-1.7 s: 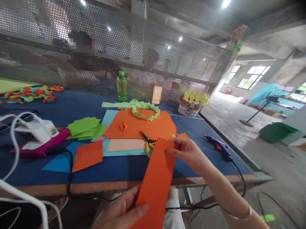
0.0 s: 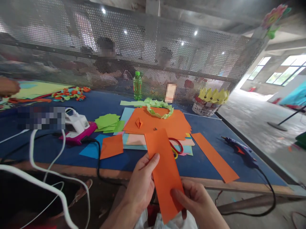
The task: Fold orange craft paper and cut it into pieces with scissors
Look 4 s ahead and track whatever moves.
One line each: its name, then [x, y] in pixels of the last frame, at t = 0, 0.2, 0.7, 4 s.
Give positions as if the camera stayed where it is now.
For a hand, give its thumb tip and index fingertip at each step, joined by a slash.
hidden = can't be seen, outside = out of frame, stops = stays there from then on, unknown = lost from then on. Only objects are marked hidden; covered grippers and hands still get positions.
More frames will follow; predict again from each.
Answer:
wide orange paper strip: [164, 174] [165, 174] [162, 176] [179, 183]
scissors with red and yellow handles: [173, 145] [173, 145] [173, 145] [199, 199]
left hand: [164, 152]/[164, 150] [164, 152]/[165, 152] [164, 152]/[163, 152] [182, 159]/[182, 158]
right hand: [172, 189]/[173, 200] [172, 189]/[172, 199] [170, 191]/[172, 203] [197, 211]/[195, 204]

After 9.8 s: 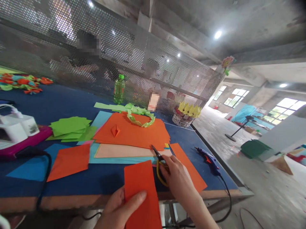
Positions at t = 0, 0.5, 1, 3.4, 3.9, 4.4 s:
wide orange paper strip: hidden [142, 200] [145, 201] [142, 196] [145, 195] [147, 193]
right hand: [165, 165]/[161, 160] [187, 163]/[190, 161] [187, 163]/[188, 160] unknown

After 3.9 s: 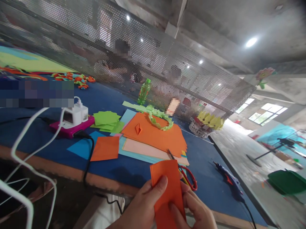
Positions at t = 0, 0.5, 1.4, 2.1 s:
wide orange paper strip: [168, 196] [168, 195] [159, 183] [155, 169]
left hand: [167, 176]/[178, 179] [167, 174]/[177, 178] [146, 155]/[154, 149] [140, 154]/[139, 147]

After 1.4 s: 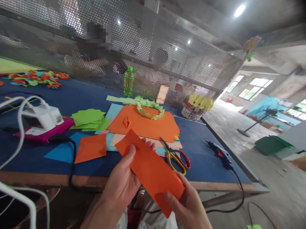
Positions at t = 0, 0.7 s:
wide orange paper strip: [150, 170] [145, 158]
left hand: [135, 147]/[143, 140] [126, 148]/[124, 141]
right hand: [167, 191]/[167, 174] [167, 170]/[161, 166]

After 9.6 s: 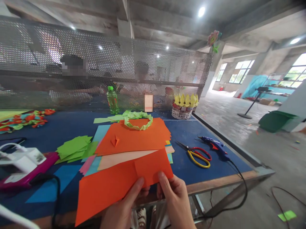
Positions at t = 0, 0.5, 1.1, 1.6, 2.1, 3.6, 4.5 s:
wide orange paper strip: [122, 184] [124, 182] [135, 173] [138, 177] [142, 170] [141, 168] [142, 171]
small orange paper square: [153, 167] [154, 168] [162, 161] [160, 158] [163, 153] [158, 151] [159, 152]
right hand: [161, 173]/[160, 193] [160, 173]/[161, 195] [167, 165]/[169, 186] [164, 158]/[171, 176] [167, 154]/[173, 170] [202, 157]/[198, 152] unknown

